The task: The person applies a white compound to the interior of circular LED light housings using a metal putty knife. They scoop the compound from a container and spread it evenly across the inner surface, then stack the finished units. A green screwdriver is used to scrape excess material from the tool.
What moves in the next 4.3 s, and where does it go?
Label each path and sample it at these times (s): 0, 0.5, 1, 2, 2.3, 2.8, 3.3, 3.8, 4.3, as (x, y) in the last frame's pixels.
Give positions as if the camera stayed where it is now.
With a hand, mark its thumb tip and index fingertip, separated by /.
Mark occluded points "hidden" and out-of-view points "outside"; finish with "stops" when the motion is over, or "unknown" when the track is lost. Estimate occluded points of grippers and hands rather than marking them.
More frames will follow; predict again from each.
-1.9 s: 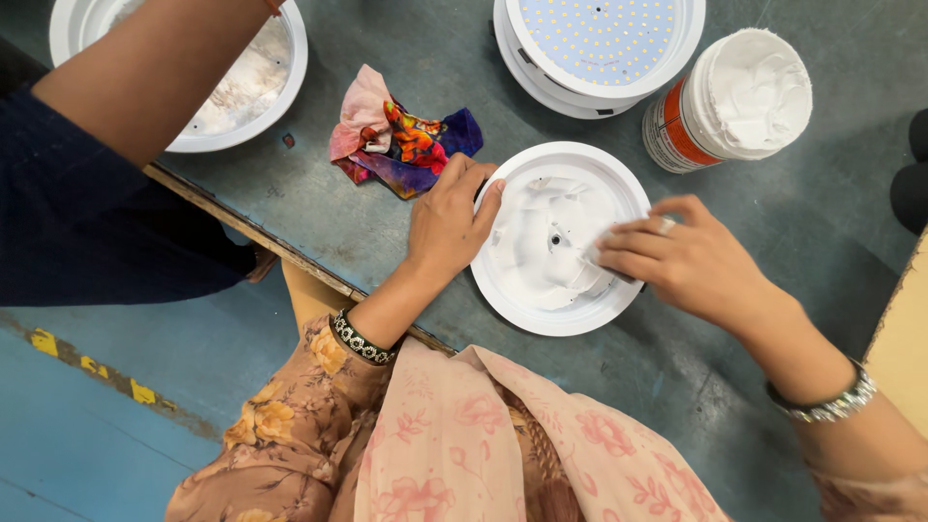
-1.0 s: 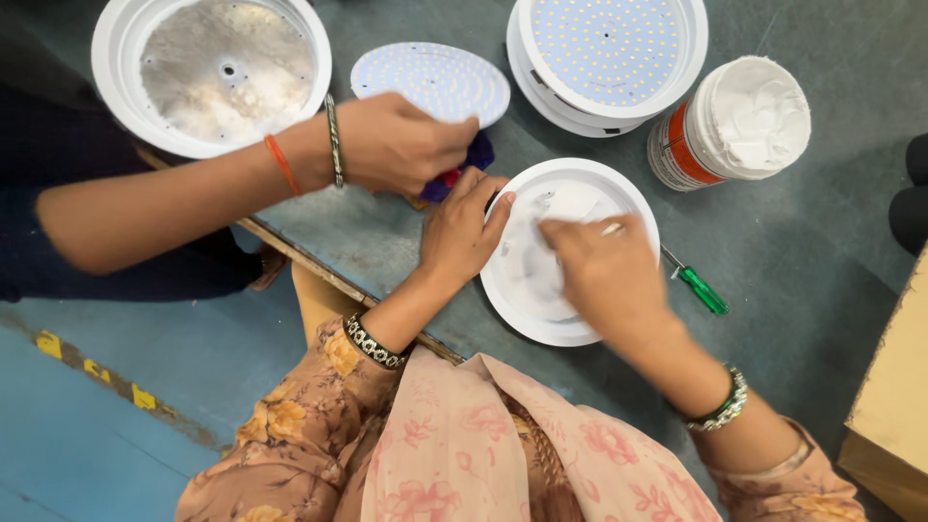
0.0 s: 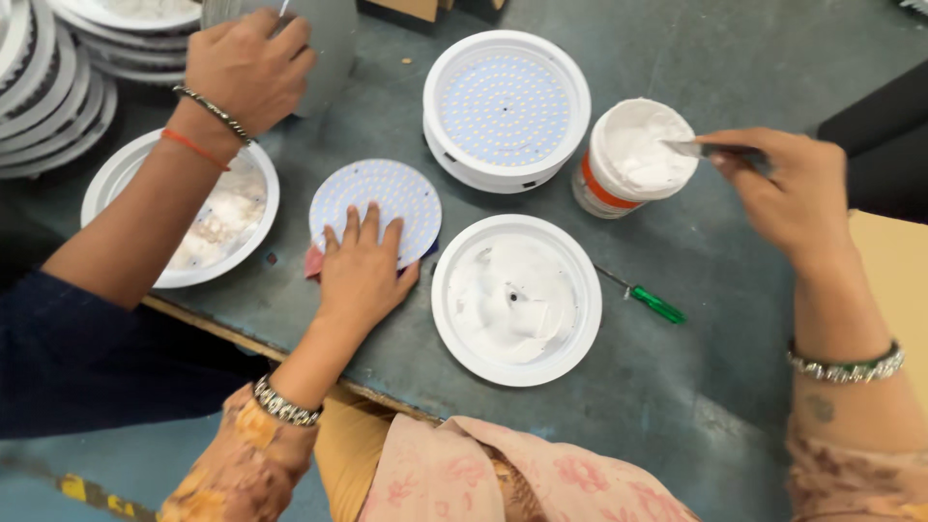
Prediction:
metal putty knife: (705, 149) (644, 144) (683, 168) (570, 213) (509, 241) (517, 270) (523, 256) (530, 311) (671, 133)
round LED board with metal back: (376, 215) (293, 171) (502, 263) (532, 270) (508, 278) (477, 257) (478, 273) (466, 257) (476, 262)
left hand: (416, 263)/(398, 215) (223, 202)/(254, 178) (438, 243)/(464, 234) (472, 254)/(507, 232) (460, 266)/(491, 234) (412, 250)/(458, 225) (412, 253)/(455, 230) (401, 238)/(447, 218) (407, 245)/(448, 225)
right hand: (721, 161)/(714, 141) (657, 146)/(646, 137) (682, 169)/(669, 151) (590, 240)/(581, 213) (524, 286)/(501, 249) (545, 291)/(522, 264) (563, 267)/(527, 260) (567, 330)/(533, 319) (676, 139)/(671, 122)

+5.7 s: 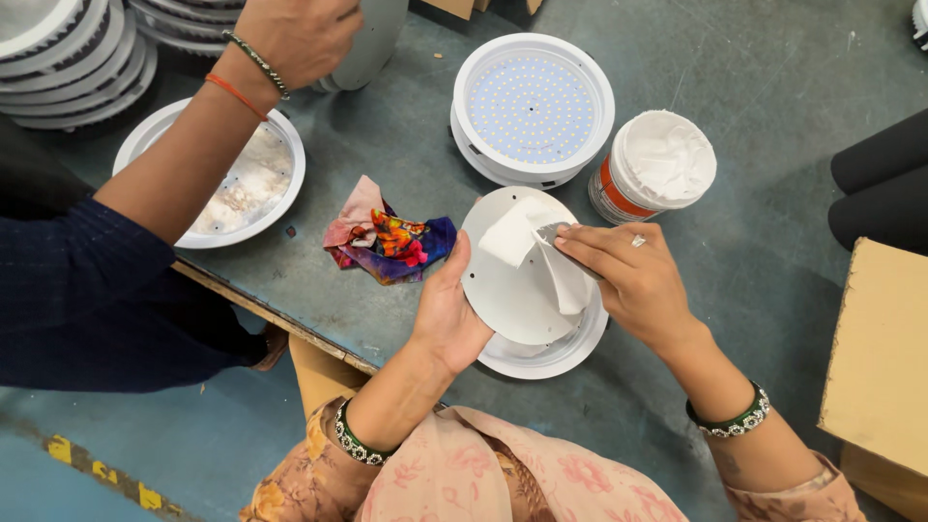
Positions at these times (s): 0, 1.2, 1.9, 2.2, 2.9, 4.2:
metal putty knife: (558, 244) (538, 289) (565, 247) (552, 287) (559, 264) (516, 225)
round LED board with metal back: (525, 265) (508, 255) (507, 254) (496, 253) (498, 240) (521, 259)
left hand: (460, 233)/(499, 212) (444, 226)/(484, 206) (438, 228)/(466, 193) (431, 229)/(463, 193) (433, 222)/(458, 184) (454, 237)/(491, 199)
right hand: (584, 260)/(561, 239) (574, 320)/(542, 299) (594, 271)/(575, 251) (582, 300)/(557, 284) (582, 287)/(565, 268) (557, 260)/(513, 238)

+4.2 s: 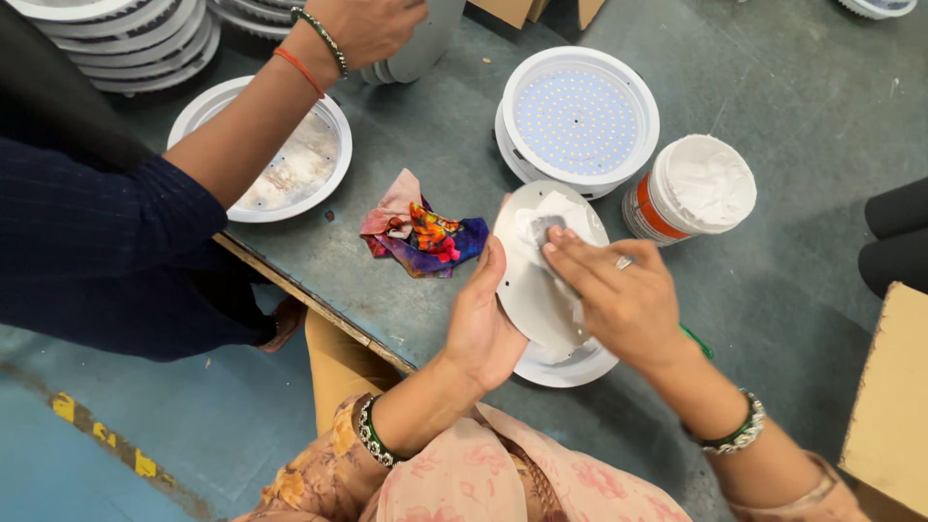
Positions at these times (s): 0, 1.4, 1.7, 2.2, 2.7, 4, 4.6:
metal putty knife: (550, 232) (575, 199) (559, 207) (539, 200) (520, 216) (493, 267) (484, 287)
round LED board with metal back: (551, 265) (536, 254) (529, 252) (516, 249) (508, 249) (497, 251) (489, 254)
left hand: (489, 237)/(525, 204) (489, 232)/(514, 195) (488, 229)/(507, 190) (502, 233)/(502, 184) (467, 216)/(489, 178) (426, 197)/(487, 183) (415, 196)/(477, 198)
right hand: (587, 270)/(547, 244) (567, 200)/(559, 188) (551, 213)/(545, 196) (534, 202)/(531, 189) (514, 226)/(507, 204) (522, 293)/(494, 269) (517, 314)/(491, 293)

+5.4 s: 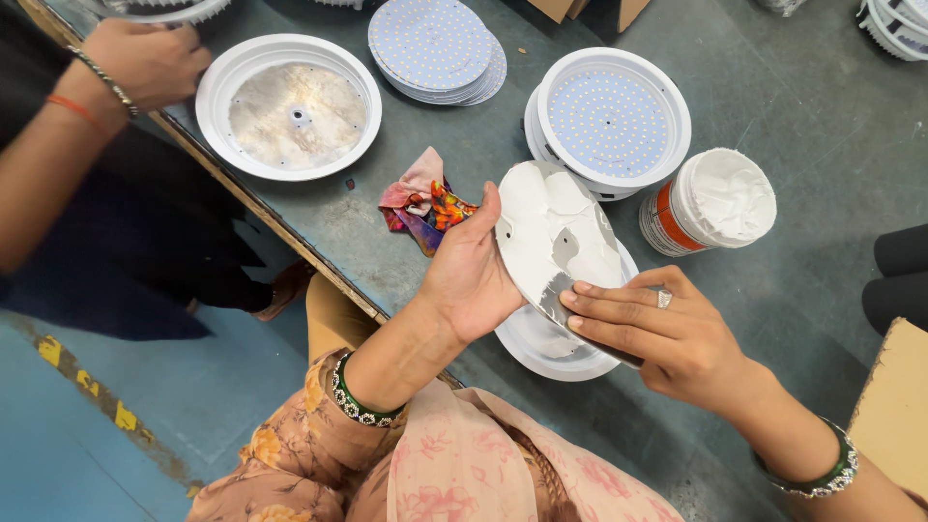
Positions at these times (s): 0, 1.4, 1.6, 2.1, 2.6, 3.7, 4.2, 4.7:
metal putty knife: (568, 304) (571, 207) (538, 248) (586, 200) (579, 275) (572, 266) (567, 290) (588, 277)
round LED board with metal back: (558, 242) (547, 230) (537, 228) (548, 231) (548, 230) (542, 222) (523, 208) (530, 210)
left hand: (488, 179)/(556, 174) (485, 191)/(526, 151) (476, 185)/(516, 147) (481, 186)/(528, 151) (483, 185)/(530, 149) (482, 186)/(517, 147) (459, 178)/(498, 141) (463, 177)/(509, 149)
right hand: (613, 324)/(573, 316) (594, 228)/(572, 200) (577, 275)/(553, 250) (612, 217)/(596, 203) (615, 294)/(596, 276) (594, 288)/(582, 266) (595, 321)/(578, 301) (630, 307)/(612, 287)

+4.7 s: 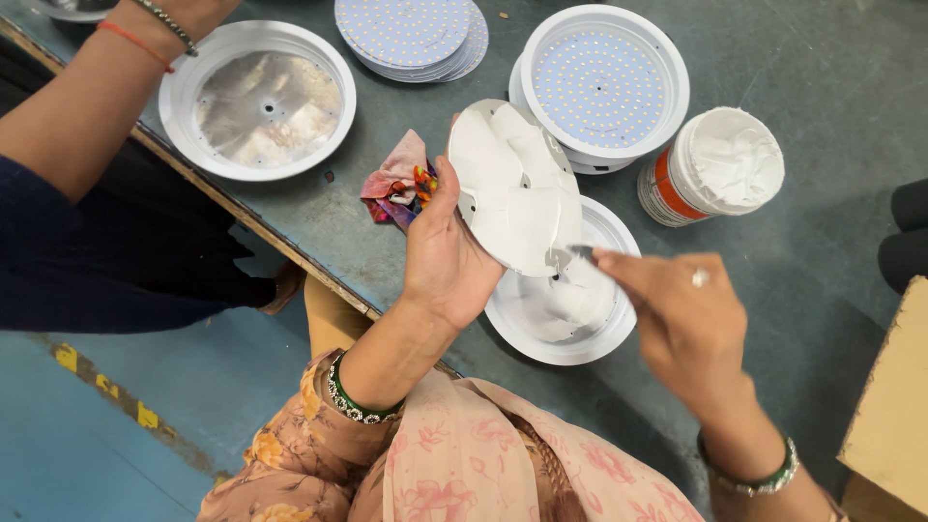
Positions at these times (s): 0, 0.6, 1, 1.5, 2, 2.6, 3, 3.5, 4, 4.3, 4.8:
metal putty knife: (580, 254) (591, 272) (586, 280) (541, 298) (560, 243) (597, 276) (667, 195) (641, 192) (612, 221) (644, 195) (617, 193)
round LED board with metal back: (515, 187) (524, 197) (516, 185) (509, 190) (519, 190) (522, 186) (566, 226) (568, 232) (560, 238) stops
left hand: (439, 158)/(487, 123) (445, 159)/(497, 128) (441, 156)/(493, 119) (433, 160)/(485, 125) (442, 162)/(489, 125) (443, 158)/(498, 127) (505, 206)/(544, 167) (517, 220)/(551, 177) (513, 218)/(545, 177) (500, 213)/(540, 176) (508, 219)/(541, 174)
right hand: (627, 282)/(605, 263) (640, 290)/(610, 278) (631, 301)/(606, 287) (596, 326)/(556, 303) (594, 264)/(572, 242) (651, 300)/(623, 278) (675, 204)/(680, 175) (646, 196)/(645, 171) (613, 227)/(613, 201) (659, 205)/(658, 174) (607, 196)/(604, 170)

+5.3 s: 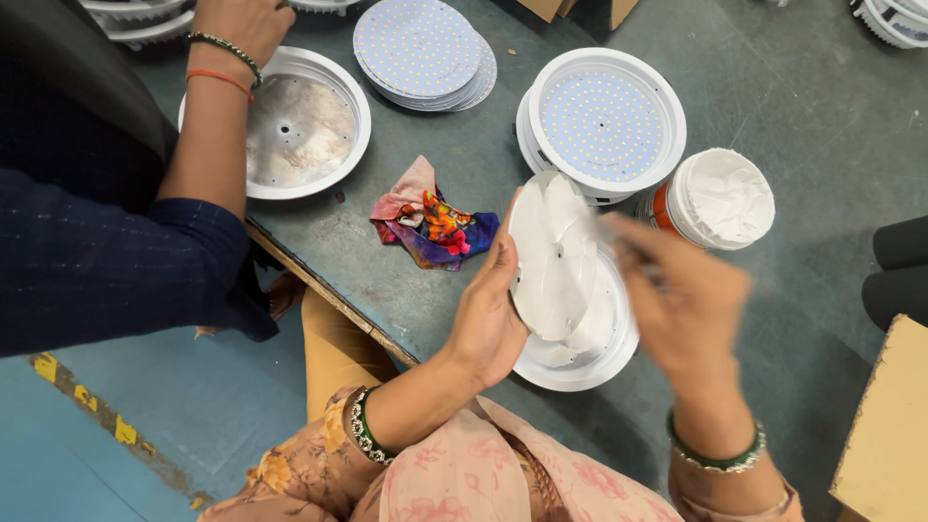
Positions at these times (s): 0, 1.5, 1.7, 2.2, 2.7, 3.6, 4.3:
metal putty knife: (615, 238) (739, 313) (769, 314) (749, 313) (742, 319) (647, 316) (671, 344)
round LED board with metal back: (552, 255) (546, 271) (585, 238) (568, 297) (569, 291) (612, 72) (611, 90)
white round light housing: (561, 309) (561, 309) (561, 309) (561, 309) (561, 309) (610, 70) (607, 88)
left hand: (504, 235)/(533, 196) (498, 218)/(540, 221) (567, 267)/(589, 239) (571, 366)/(600, 340) (518, 228)/(505, 213) (540, 46)/(536, 42) (545, 80)/(523, 68)
right hand: (614, 248)/(612, 220) (753, 322)/(750, 314) (783, 331)/(781, 322) (762, 327)/(762, 320) (761, 333)/(762, 329) (667, 321)/(664, 313) (688, 347)/(688, 344)

